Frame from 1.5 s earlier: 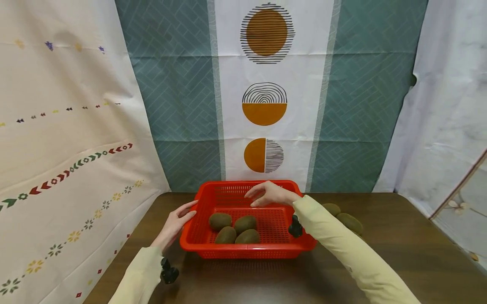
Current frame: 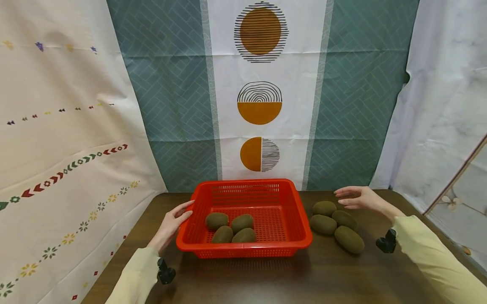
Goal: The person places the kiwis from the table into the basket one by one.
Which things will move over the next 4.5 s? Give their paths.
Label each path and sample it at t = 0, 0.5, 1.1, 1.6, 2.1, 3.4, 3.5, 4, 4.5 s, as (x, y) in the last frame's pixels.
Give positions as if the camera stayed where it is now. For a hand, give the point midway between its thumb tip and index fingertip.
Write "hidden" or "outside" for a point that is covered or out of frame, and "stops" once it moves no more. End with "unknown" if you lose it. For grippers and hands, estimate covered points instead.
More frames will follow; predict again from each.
brown kiwi: (344, 220) (344, 220) (343, 218) (343, 218) (344, 207) (274, 204) (270, 206) (267, 224) (269, 234)
right hand: (337, 198) (342, 209) (342, 214) (340, 216) (342, 202) (268, 200) (264, 205) (259, 222) (261, 234)

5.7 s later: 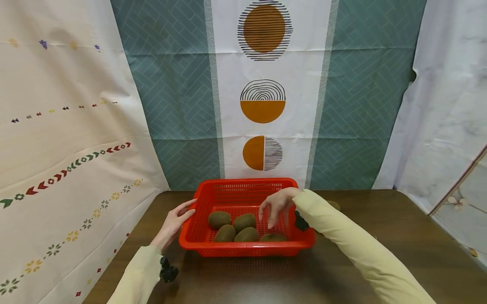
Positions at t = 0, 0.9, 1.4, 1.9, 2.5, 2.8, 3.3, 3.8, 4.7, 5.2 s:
brown kiwi: (352, 240) (352, 240) (352, 240) (352, 240) (353, 240) (353, 239) (347, 223) (322, 200) (266, 196) (256, 201)
right hand: (263, 224) (303, 199) (333, 208) (351, 225) (350, 233) (350, 234) (345, 217) (317, 192) (262, 193) (252, 199)

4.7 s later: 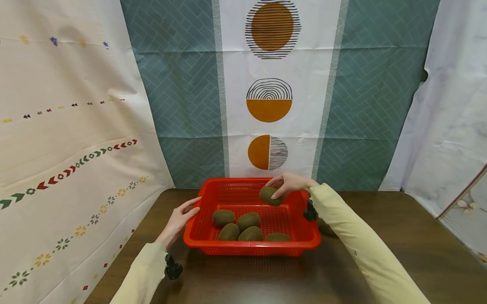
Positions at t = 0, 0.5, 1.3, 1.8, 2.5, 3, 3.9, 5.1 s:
brown kiwi: (271, 196) (261, 201) (254, 207) stops
right hand: (267, 192) (256, 199) (248, 204) (247, 202) (255, 181) (278, 174) (328, 192) (334, 206)

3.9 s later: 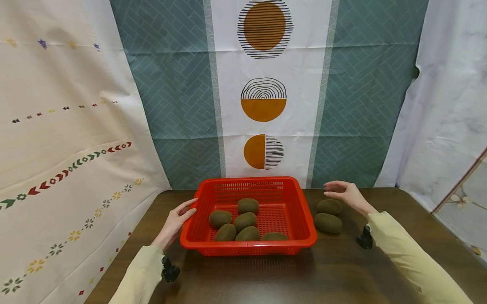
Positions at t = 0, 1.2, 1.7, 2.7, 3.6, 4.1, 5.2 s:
brown kiwi: (330, 207) (329, 207) (328, 205) (309, 180) (276, 202) (267, 215) (265, 223)
right hand: (324, 190) (330, 204) (330, 202) (309, 177) (272, 200) (263, 213) (260, 219)

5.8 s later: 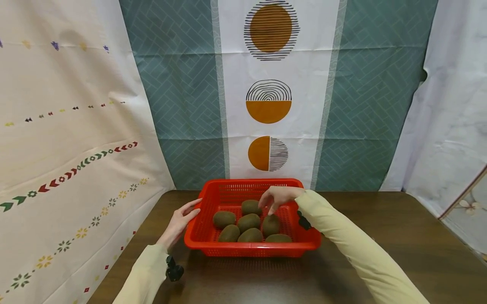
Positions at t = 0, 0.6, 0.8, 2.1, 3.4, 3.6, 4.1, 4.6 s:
brown kiwi: (332, 227) (332, 227) (332, 227) (333, 225) (332, 204) (329, 194) (303, 190) (279, 191)
right hand: (262, 211) (275, 189) (288, 183) (332, 222) (333, 202) (330, 193) (303, 189) (277, 191)

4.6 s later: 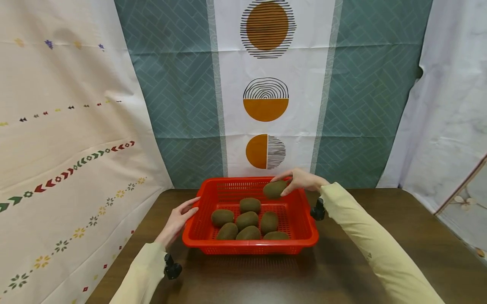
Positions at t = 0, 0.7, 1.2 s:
brown kiwi: (276, 189) (267, 195) (271, 201)
right hand: (275, 189) (267, 195) (270, 199)

